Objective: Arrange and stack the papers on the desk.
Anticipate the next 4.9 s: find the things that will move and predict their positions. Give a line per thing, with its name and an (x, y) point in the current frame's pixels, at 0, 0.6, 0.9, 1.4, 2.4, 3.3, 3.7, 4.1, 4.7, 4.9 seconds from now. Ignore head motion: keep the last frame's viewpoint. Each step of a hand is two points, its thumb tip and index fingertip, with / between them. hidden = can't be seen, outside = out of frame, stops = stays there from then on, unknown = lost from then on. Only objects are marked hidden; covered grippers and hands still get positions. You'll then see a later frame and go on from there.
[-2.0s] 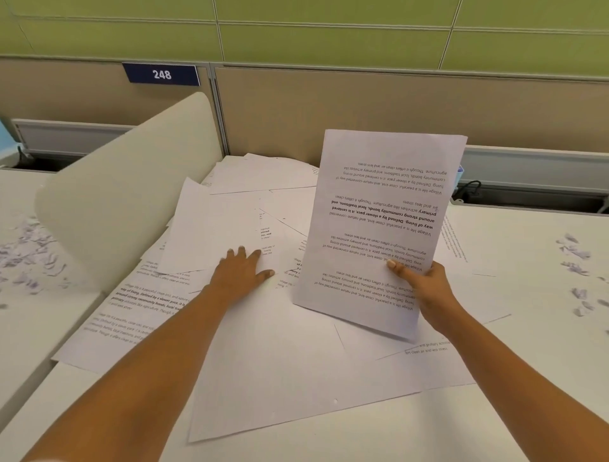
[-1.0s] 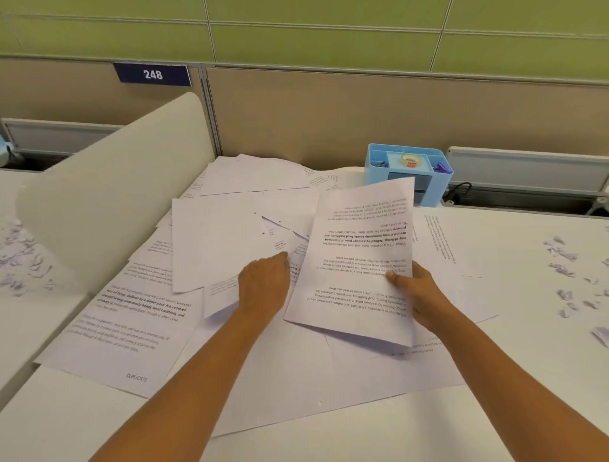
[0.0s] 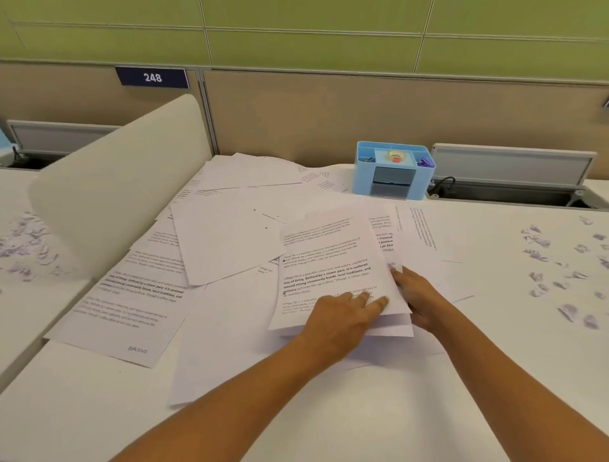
stack of printed papers: (385, 257) (401, 266) (362, 263) (363, 221) (367, 235) (384, 238) (371, 216) (372, 255) (348, 268) (345, 263)
printed paper sheet: (331, 269) (352, 263) (347, 257) (363, 221) (367, 235) hidden hidden hidden hidden hidden
printed paper sheet: (233, 233) (233, 233) (233, 233) (233, 233) (228, 231) (277, 233) (312, 283) (283, 216) (342, 250) (342, 249)
left hand: (363, 314)/(379, 307) (331, 280)/(306, 252) (324, 259)/(326, 249) (335, 260)/(332, 241) (243, 257)/(250, 251) (276, 151)/(288, 149) (264, 205)/(273, 204) (226, 191)/(231, 187) (320, 273)/(307, 260) (299, 254)/(272, 249)
right hand: (383, 265)/(370, 262) (394, 290)/(389, 274) (397, 286)/(382, 267) (384, 269)/(377, 249) (385, 265)/(384, 256) (398, 254)/(396, 249) (389, 256)/(384, 253) (398, 249)/(387, 247) (370, 263)/(369, 259) (373, 277)/(378, 258)

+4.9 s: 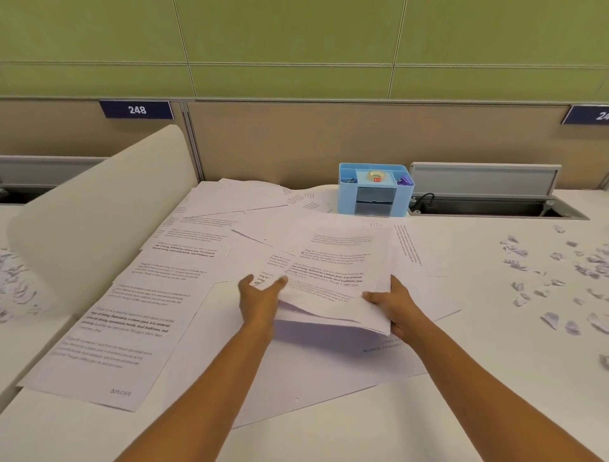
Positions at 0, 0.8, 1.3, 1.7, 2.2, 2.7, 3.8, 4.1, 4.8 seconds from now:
stack of printed papers: (333, 284) (318, 236) (318, 235) (309, 234) (229, 245) (206, 283) (216, 278) stops
printed paper sheet: (328, 271) (335, 218) (318, 236) (310, 236) hidden hidden hidden hidden hidden
printed paper sheet: (423, 293) (423, 293) (423, 293) (423, 293) (423, 293) (359, 315) (364, 248) (359, 280) (363, 341)
left hand: (287, 278)/(260, 274) (297, 252)/(292, 239) (296, 276)/(290, 251) (286, 275)/(285, 257) (216, 271)/(214, 266) (196, 307)/(190, 295) (205, 303)/(199, 289) stops
right hand: (361, 296)/(365, 277) (342, 270)/(344, 247) (338, 277)/(339, 253) (333, 281)/(334, 263) (336, 314)/(344, 295) (306, 346)/(334, 298) (397, 241)/(399, 225) (401, 273)/(403, 261) (403, 292)/(391, 284)

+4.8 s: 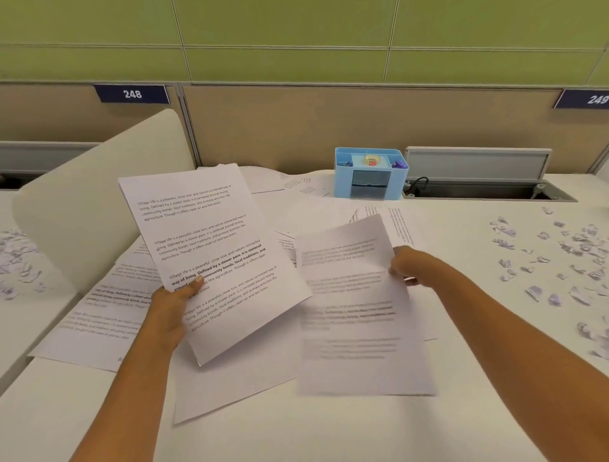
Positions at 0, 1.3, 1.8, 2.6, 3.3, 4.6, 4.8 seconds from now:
stack of printed papers: (215, 257) (243, 272) (245, 275) (239, 269) (235, 266) (312, 289) (310, 287)
printed paper sheet: (357, 310) (362, 282) (356, 282) (377, 222) (332, 263) (324, 289) (321, 287)
left hand: (205, 278)/(199, 266) (228, 286)/(225, 276) (230, 289)/(225, 278) (229, 284)/(224, 275) (255, 291)/(251, 283) (278, 267)/(296, 273) (287, 283)/(288, 276)
right hand: (396, 267)/(384, 261) (382, 287)/(412, 275) (376, 291)/(401, 280) (399, 254)/(396, 249) (285, 276)/(279, 290) (296, 255)/(284, 252) (303, 257)/(287, 252)

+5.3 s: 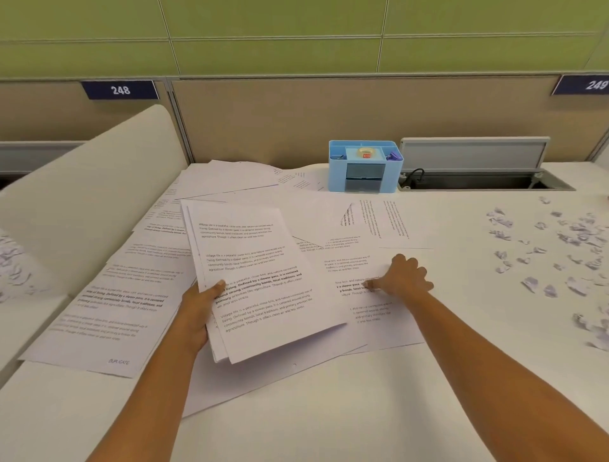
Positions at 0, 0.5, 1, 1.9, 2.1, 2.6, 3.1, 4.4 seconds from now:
stack of printed papers: (259, 278) (260, 280) (274, 280) (319, 278) (322, 275) (344, 191) (357, 204) (380, 231)
printed paper sheet: (265, 278) (266, 280) (281, 280) hidden hidden hidden hidden hidden
printed paper sheet: (362, 291) (364, 291) (383, 256) (327, 276) (327, 276) (348, 191) (359, 204) (381, 231)
printed paper sheet: (257, 370) (257, 370) (257, 370) (257, 370) (257, 370) (257, 370) (257, 370) (273, 335)
left hand: (227, 282)/(228, 271) (229, 283)/(230, 273) (242, 281)/(244, 272) (269, 259)/(284, 264) (260, 248)/(288, 258) (326, 233)/(316, 215) (334, 246)/(327, 225) (282, 309)/(271, 269)
right hand: (363, 283)/(395, 266) (369, 290)/(381, 284) (415, 224)/(415, 217) (364, 255)/(366, 255) (350, 267)/(348, 262) (386, 217)/(388, 206) (377, 247)/(380, 229) (399, 261)/(401, 253)

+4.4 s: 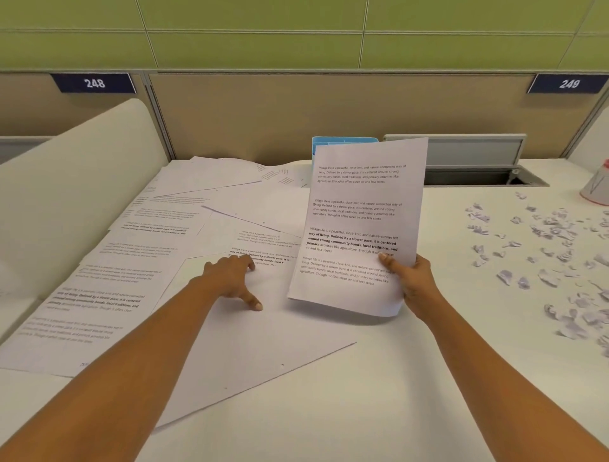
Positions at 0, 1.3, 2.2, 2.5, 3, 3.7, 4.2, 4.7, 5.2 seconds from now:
stack of printed papers: (360, 227) (348, 250) (299, 277) (296, 251) (282, 221) (265, 252) (263, 273) (257, 260) (247, 255)
printed paper sheet: (252, 333) (291, 270) (294, 277) (292, 251) (264, 221) (229, 255) (223, 275) (203, 261) hidden
printed sheet stamped DUPLICATE: (81, 316) (81, 316) (81, 316) (81, 316) (81, 316) (62, 317) (53, 307) (94, 236) (164, 240)
printed paper sheet: (154, 231) (154, 231) (154, 231) (154, 231) (154, 231) (154, 231) (154, 231) (168, 238) (187, 248)
left hand: (263, 306)/(252, 266) (321, 237)/(319, 239) (264, 262)/(265, 254) (264, 245)/(263, 236) (259, 262)/(251, 243) (162, 295)/(132, 282) (132, 295)/(131, 279) (118, 231)/(128, 218) (212, 227)/(222, 218)
right hand: (378, 256)/(380, 249) (341, 267)/(335, 257) (339, 260)/(322, 262) (331, 266)/(325, 258) (300, 267)/(303, 247) (284, 261)/(288, 251) (282, 273)/(289, 261) (275, 264)/(281, 255) (243, 255)/(254, 247)

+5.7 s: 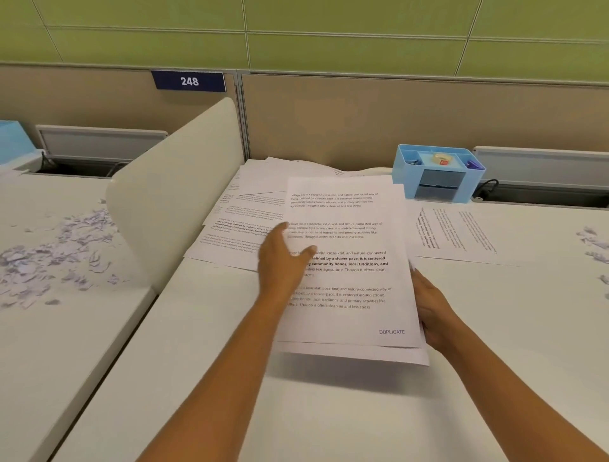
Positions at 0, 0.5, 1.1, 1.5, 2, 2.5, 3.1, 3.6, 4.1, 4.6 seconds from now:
stack of printed papers: (352, 271) (317, 224) (276, 240) (255, 246) (288, 265) (290, 268) (299, 271) (298, 260) (313, 262) (304, 265)
printed sheet stamped DUPLICATE: (344, 262) (317, 222) (282, 240) (265, 246) (309, 263) (316, 267) (328, 270) (329, 259) (346, 264) (337, 269)
printed paper sheet: (346, 284) (405, 327) (375, 282) (392, 310) (418, 313) (446, 348) stops
printed paper sheet: (449, 231) (449, 231) (449, 231) (449, 231) (435, 231) (419, 251) (422, 253) (418, 267) (407, 282) (409, 288)
left hand: (316, 245)/(288, 223) (280, 240)/(281, 227) (257, 270)/(255, 261) (252, 273)/(246, 259) (283, 289)/(275, 276) (286, 292)/(280, 279) (294, 297)/(288, 282) (297, 284)/(285, 269) (311, 289)/(297, 272) (305, 290)/(291, 275)
right hand: (397, 260)/(380, 264) (360, 257)/(356, 243) (355, 283)/(354, 274) (397, 308)/(395, 310) (420, 275)/(434, 251) (431, 286)/(433, 274) (439, 271)/(428, 270) (483, 287)/(461, 287) (465, 290)/(497, 280) (475, 304)/(483, 300)

